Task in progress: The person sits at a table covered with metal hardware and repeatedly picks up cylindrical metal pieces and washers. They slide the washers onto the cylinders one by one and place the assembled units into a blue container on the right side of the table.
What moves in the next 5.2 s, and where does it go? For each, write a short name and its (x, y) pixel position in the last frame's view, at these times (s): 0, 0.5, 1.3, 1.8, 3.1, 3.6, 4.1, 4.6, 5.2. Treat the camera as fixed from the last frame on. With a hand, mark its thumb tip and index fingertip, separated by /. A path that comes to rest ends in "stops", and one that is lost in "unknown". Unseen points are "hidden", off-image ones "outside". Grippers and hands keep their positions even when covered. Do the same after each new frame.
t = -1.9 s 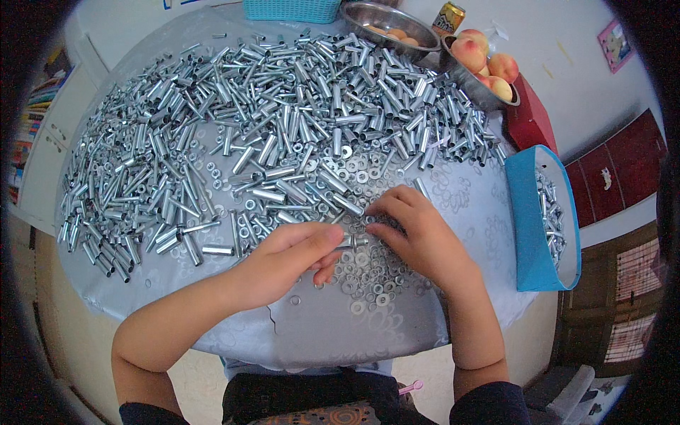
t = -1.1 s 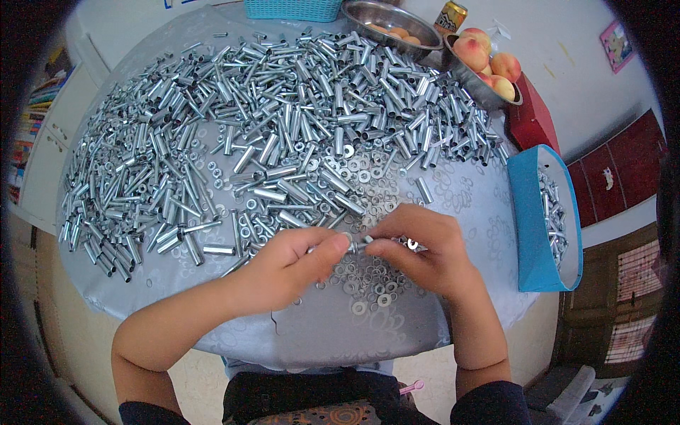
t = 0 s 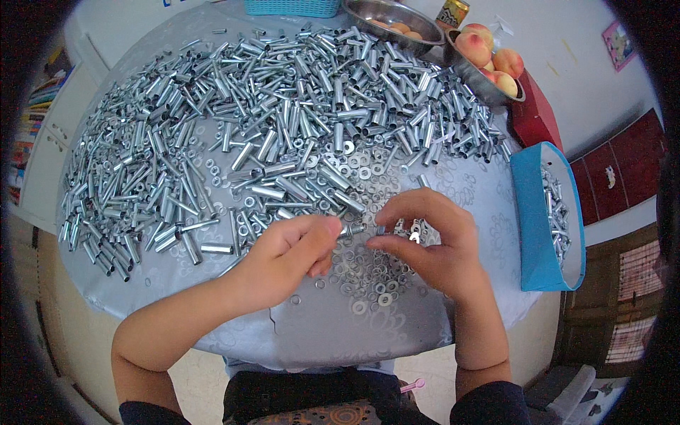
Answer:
sleeved anchor bolt: (342, 231) (347, 245) (347, 248) (349, 247) (348, 249) (348, 252) (333, 244) (340, 244) (385, 236)
small hex nut: (380, 231) (368, 243) (367, 247) (366, 248) (365, 250) (366, 252) (369, 245) (370, 244) hidden
left hand: (333, 221)/(324, 259) (343, 236)/(336, 272) (341, 238)/(338, 270) (345, 239)/(337, 272) (347, 243)/(345, 272) (343, 243)/(333, 279) (345, 245)/(345, 259) (341, 254)/(334, 259) (345, 301)/(329, 252)
right hand: (376, 247)/(383, 220) (366, 259)/(366, 231) (367, 267)/(364, 229) (364, 266)/(360, 226) (363, 262)/(365, 234) (360, 263)/(362, 248) (364, 262)/(360, 238) (365, 262)/(373, 240) (427, 219)/(409, 259)

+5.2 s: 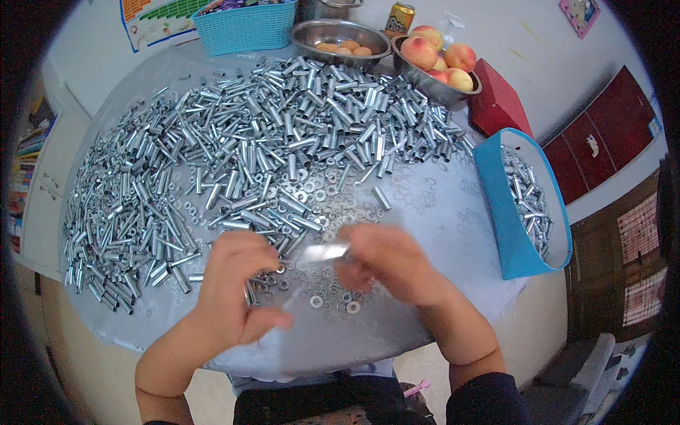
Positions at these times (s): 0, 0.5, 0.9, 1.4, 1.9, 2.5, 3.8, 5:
metal sleeve tube: hidden hidden hidden hidden hidden (317, 224) (314, 252) (277, 243)
threaded steel bolt: hidden hidden hidden hidden hidden (284, 258) (281, 254) (292, 241)
left hand: (300, 312)/(280, 272) outside outside (273, 300)/(283, 290) (259, 258)/(272, 240) (274, 262)/(284, 250) (282, 261)/(274, 249) (265, 233)/(283, 236)
right hand: (357, 233)/(353, 270) (524, 168)/(510, 161) (392, 174)/(384, 183) (316, 237)/(313, 220) (340, 232)/(317, 207) (328, 235)/(317, 213) (314, 267)/(307, 245) (334, 246)/(329, 220)

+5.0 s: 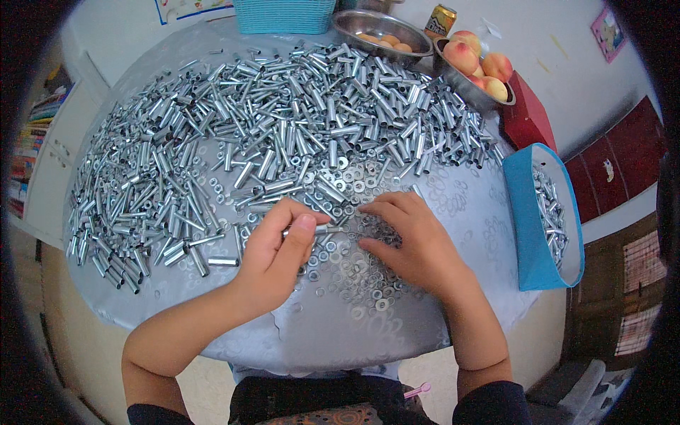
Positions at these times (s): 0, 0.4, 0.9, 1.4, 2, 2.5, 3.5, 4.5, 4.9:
flat metal washer: hidden hidden (357, 221) (353, 225) (358, 226) (338, 232) stops
left hand: (309, 218)/(325, 224) (317, 220)/(329, 223) (314, 218)/(325, 222) (318, 221)/(326, 220) (322, 229)/(327, 226) (318, 227)/(322, 227) (320, 220)/(322, 228) (325, 221)/(330, 228) (326, 226)/(333, 229)
right hand: (372, 239)/(371, 212) (376, 239)/(374, 212) (377, 228)/(366, 205) (359, 237)/(361, 220) (362, 231)/(366, 217) (351, 253)/(349, 233) (364, 251)/(359, 234) (354, 249)/(353, 229) (347, 249)/(352, 227)

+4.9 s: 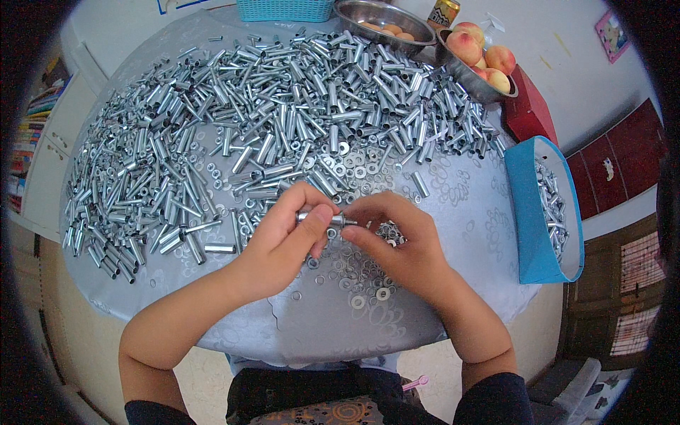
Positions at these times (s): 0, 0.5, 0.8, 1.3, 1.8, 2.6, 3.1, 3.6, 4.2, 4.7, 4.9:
threaded steel bolt: (348, 222) (349, 218) (349, 218) (346, 213) (345, 220) (342, 227) stops
small hex nut: hidden hidden hidden (363, 203) (350, 222) (351, 228) stops
left hand: (327, 211)/(334, 215) (326, 207)/(333, 209) (327, 204)/(331, 210) (322, 201)/(328, 207) (323, 208)/(330, 211) (325, 220)/(327, 215) (327, 226)/(329, 220) stops
right hand: (348, 236)/(353, 213) (344, 250)/(339, 230) (341, 252)/(338, 236) (366, 217)/(361, 196) (352, 235)/(351, 214) (352, 246)/(352, 219) (352, 247)/(353, 227) (351, 247)/(355, 222) (351, 247)/(351, 230) stops

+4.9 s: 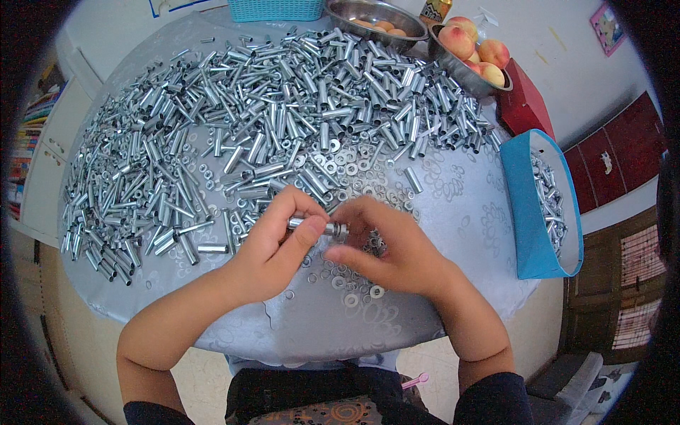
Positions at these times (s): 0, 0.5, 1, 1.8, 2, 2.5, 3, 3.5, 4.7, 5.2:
left hand: (318, 226)/(322, 221) (322, 231)/(324, 225) (320, 231)/(323, 224) (311, 218)/(317, 220) (307, 208)/(315, 216) (317, 232)/(318, 225) (316, 227)/(314, 222) (316, 232)/(316, 224) (269, 202)/(276, 165) (253, 160)/(243, 133)
right hand: (337, 247)/(340, 227) (341, 236)/(347, 246) (334, 251)/(339, 240) (340, 250)/(347, 215) (348, 244)/(349, 220) (339, 231)/(343, 232) (329, 248)/(333, 223) (330, 250)/(348, 250) (518, 137)/(498, 142) (399, 161)/(401, 172)

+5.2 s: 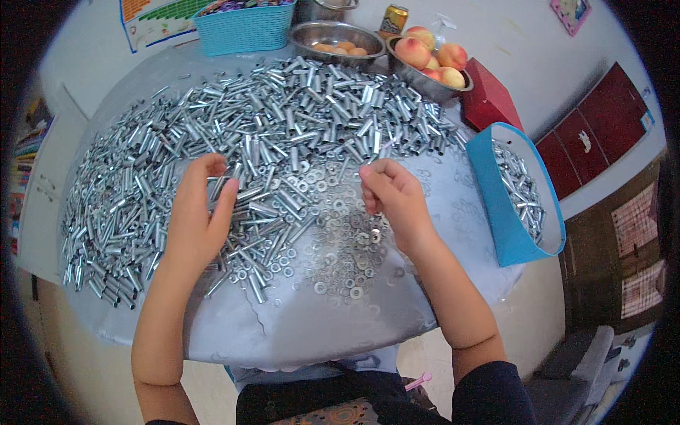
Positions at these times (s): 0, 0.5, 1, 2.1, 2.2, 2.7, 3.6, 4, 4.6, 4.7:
handful of bolts and sleeves: hidden hidden hidden (207, 156) (202, 161) (226, 188) hidden hidden hidden hidden
long threaded steel bolt: hidden hidden (300, 233) (298, 237) (299, 237) (326, 201) (326, 210) (334, 213) (340, 217) (338, 218)
metal sleeve tube: hidden hidden hidden hidden hidden hidden hidden (297, 240) (275, 232) (281, 222)
left hand: (233, 186)/(223, 164) (263, 241)/(228, 165) (267, 217)/(244, 169) (223, 159)/(216, 155) (218, 153)/(216, 157) (221, 162)/(236, 156) (273, 218)/(280, 194) (308, 255)/(309, 231) (296, 240)/(301, 216) (293, 234)/(299, 212)
right hand: (362, 172)/(365, 182) (317, 247)/(308, 211) (312, 248)/(301, 206) (312, 236)/(304, 226) (312, 234)/(305, 225) (329, 210)/(326, 202) (332, 213)/(335, 186) (337, 222)/(347, 185) (347, 227)/(357, 191) (347, 227)/(357, 192)

